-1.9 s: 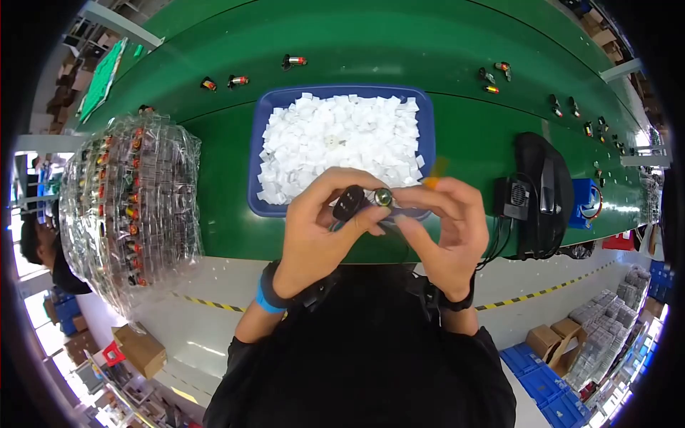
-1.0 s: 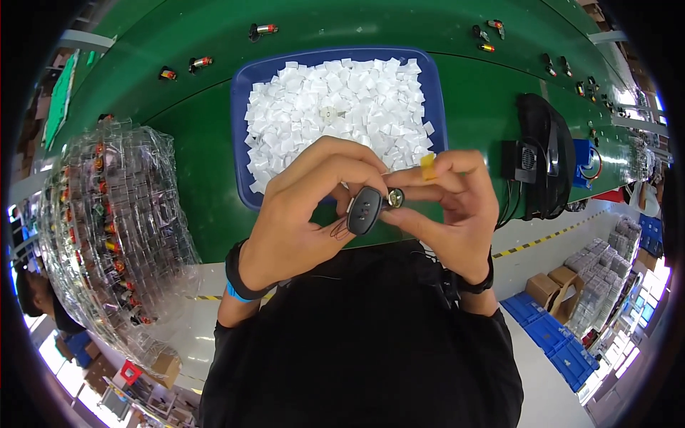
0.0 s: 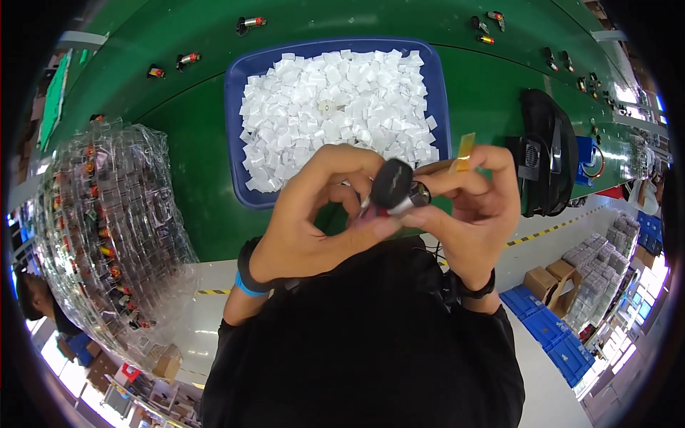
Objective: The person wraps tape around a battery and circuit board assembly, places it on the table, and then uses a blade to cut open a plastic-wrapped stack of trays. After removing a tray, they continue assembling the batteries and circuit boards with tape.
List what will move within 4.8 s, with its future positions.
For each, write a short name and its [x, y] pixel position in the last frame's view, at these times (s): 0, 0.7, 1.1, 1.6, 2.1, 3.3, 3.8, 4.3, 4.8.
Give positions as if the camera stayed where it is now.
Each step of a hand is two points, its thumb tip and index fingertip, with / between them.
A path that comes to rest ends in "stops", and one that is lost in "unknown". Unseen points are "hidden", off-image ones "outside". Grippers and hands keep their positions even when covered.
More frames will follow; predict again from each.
battery and circuit board assembly: [398, 193] [379, 210] [381, 219] [389, 229] [395, 228] [367, 248] [370, 218] [402, 183] [479, 160]
strip of amber tape: [466, 152] [448, 179] [448, 206] [431, 224] [424, 228] [406, 241] [400, 229] [457, 192] hidden
left hand: [387, 219]/[385, 170] [383, 224]/[380, 192] [380, 214]/[387, 197] [374, 214]/[398, 211] [382, 233]/[404, 227] [395, 264]/[370, 237] [385, 243]/[373, 214] [455, 185]/[445, 157] [555, 154]/[543, 124]
right hand: [396, 217]/[456, 160] [393, 226]/[447, 177] [441, 223]/[466, 203] [432, 233]/[452, 222] [428, 236]/[449, 227] [412, 260]/[420, 235] [389, 262]/[403, 207] [439, 227]/[463, 160] [518, 185]/[529, 163]

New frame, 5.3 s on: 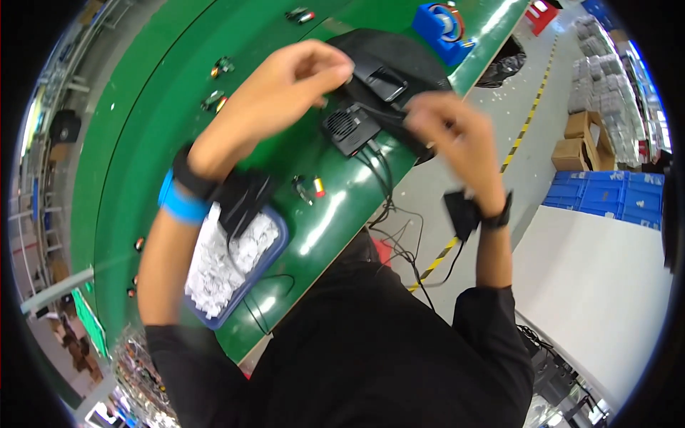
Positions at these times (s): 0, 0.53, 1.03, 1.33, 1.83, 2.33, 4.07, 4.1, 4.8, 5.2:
battery and circuit board assembly: [309, 188] [309, 188] [309, 188] [309, 188] [309, 188] [309, 188] [310, 288] [310, 288] [316, 284] [314, 282]
strip of amber tape: hidden hidden hidden [480, 29] [479, 44] [467, 53] [240, 331] [240, 331] [249, 328] [252, 323]
left hand: [349, 66]/[347, 65] outside outside outside [480, 23]/outside [476, 34]/outside [242, 333]/[228, 328] [242, 333]/[228, 328] [244, 324]/[232, 320] [240, 321]/[230, 316]
right hand: [424, 108]/[422, 95] [469, 33]/[470, 33] [486, 31]/[487, 36] [487, 32]/[481, 38] [487, 49]/[478, 53] [472, 54]/[468, 55] [241, 333]/[239, 329] [241, 334]/[240, 330] [248, 335]/[246, 325] [250, 324]/[249, 321]

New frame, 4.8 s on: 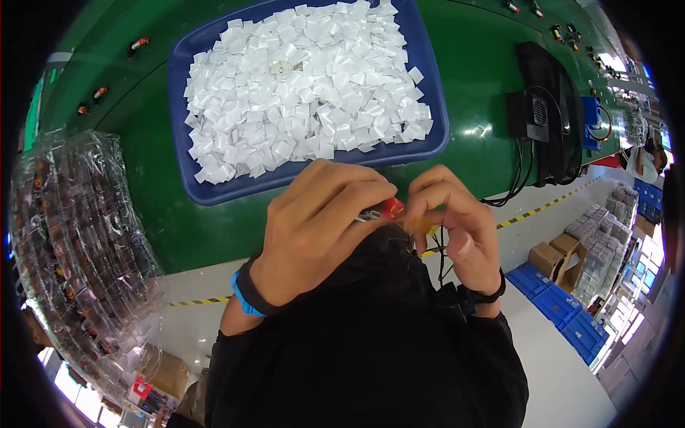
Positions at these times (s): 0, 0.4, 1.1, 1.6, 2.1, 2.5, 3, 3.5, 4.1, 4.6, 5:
battery and circuit board assembly: [383, 210] [381, 206] [389, 214] [381, 226] [384, 247] [367, 232] [393, 206] [388, 197] [373, 198] [368, 201] [348, 201]
strip of amber tape: [430, 229] [412, 220] [404, 213] [408, 217] [411, 239] hidden hidden hidden hidden hidden hidden
left hand: [374, 211]/[386, 189] [363, 201]/[382, 178] [375, 204]/[397, 181] [384, 213]/[403, 190] [395, 247]/[404, 215] [400, 276]/[399, 219] [364, 233]/[368, 179] [351, 229]/[352, 204] [325, 231]/[341, 211] [314, 248]/[327, 206] [295, 253]/[287, 197]
right hand: [416, 243]/[411, 216] [405, 220]/[402, 212] [400, 213]/[406, 212] [412, 226]/[417, 219] [411, 249]/[417, 234] [389, 259]/[408, 224] [406, 223]/[407, 187] [379, 224]/[382, 188] [361, 243]/[362, 240] [346, 243]/[340, 243] [311, 238]/[301, 241]

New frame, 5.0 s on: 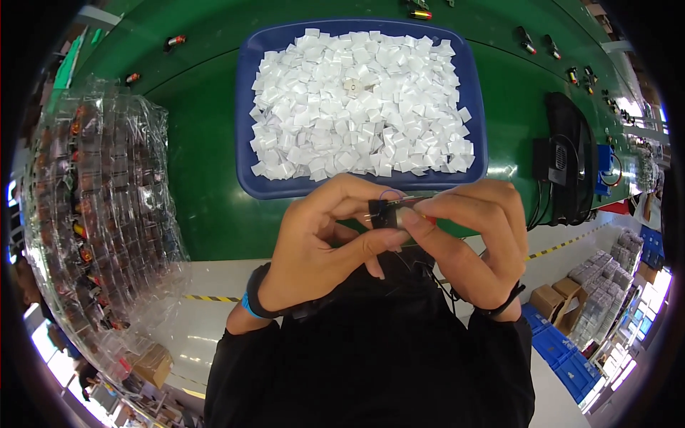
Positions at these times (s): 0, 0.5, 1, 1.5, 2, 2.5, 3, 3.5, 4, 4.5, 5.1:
battery and circuit board assembly: [394, 214] [387, 219] [393, 230] [409, 213] [376, 194] [432, 119] outside outside outside stops
battery and circuit board assembly: [420, 10] [420, 10] [420, 10] [420, 10] [420, 10] [420, 10] [420, 10] outside [441, 40] [411, 52] [391, 79]
left hand: [393, 237]/[394, 191] [408, 236]/[403, 183] [424, 240]/[423, 188] [415, 218]/[436, 184] [413, 202]/[396, 163] [477, 109]/[454, 87] outside outside outside [414, 17]/[422, 39] [391, 46]/[389, 47]
right hand: [415, 223]/[422, 220] [417, 242]/[447, 204] [426, 238]/[447, 203] [434, 220]/[445, 190] [419, 239]/[443, 177] [540, 228]/[571, 139] unknown

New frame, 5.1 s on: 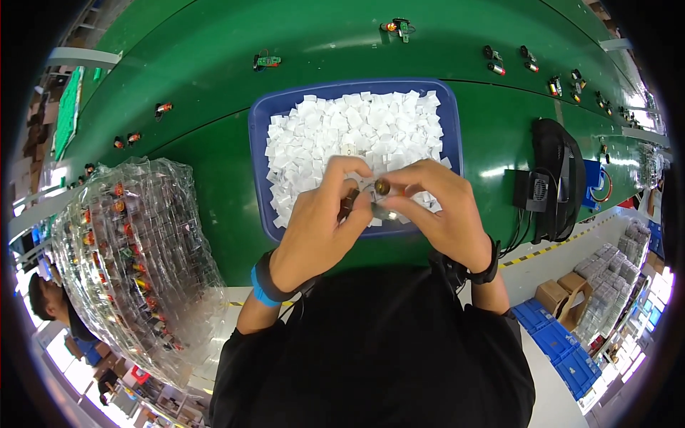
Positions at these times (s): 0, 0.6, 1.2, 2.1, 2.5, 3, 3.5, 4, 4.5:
battery and circuit board assembly: [371, 194] [378, 220] [383, 205] [381, 197] [384, 205] [366, 123] [284, 43] [266, 55] [266, 55]
battery and circuit board assembly: [398, 28] [398, 28] [398, 28] [398, 28] [398, 28] [398, 28] [372, 25] [344, 158] [378, 183]
left hand: [365, 198]/[366, 192] [361, 207]/[373, 194] [364, 216]/[385, 199] [380, 213]/[386, 181] [389, 219]/[393, 184] [369, 134]/[365, 130] [305, 56]/[289, 40] [350, 181]/[357, 166] [380, 209]/[382, 186]
right hand: [392, 204]/[388, 183] [395, 237]/[394, 224] [402, 222]/[400, 210] [406, 223]/[422, 201] [400, 217]/[403, 200] [409, 159]/[425, 146] [369, 31]/[391, 31] [387, 179]/[379, 169] [393, 200]/[400, 184]

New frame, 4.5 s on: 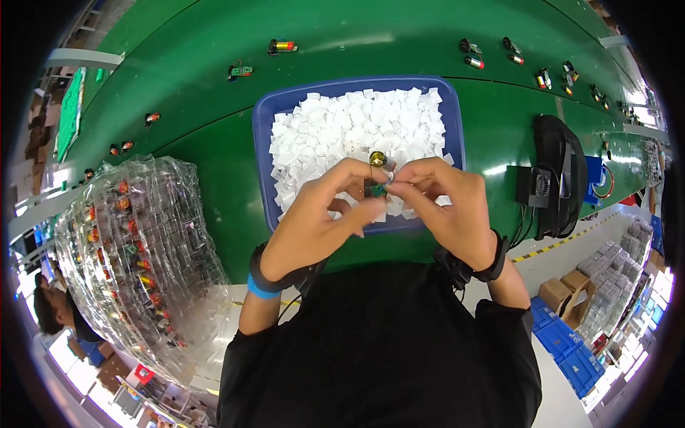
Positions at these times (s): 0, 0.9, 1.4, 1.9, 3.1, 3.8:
battery and circuit board assembly: [377, 177] [359, 184] [362, 195] [363, 220] [367, 213] [357, 186]
left hand: [379, 202]/[381, 179] [352, 183]/[346, 180] [359, 200]/[357, 183] [362, 225]/[371, 198] [362, 219]/[376, 197] [356, 202]/[360, 177]
right hand: [392, 193]/[399, 177] [375, 206]/[381, 200] [381, 201]/[372, 174] [386, 229]/[381, 217] [395, 217]/[380, 198] [409, 223]/[420, 196]

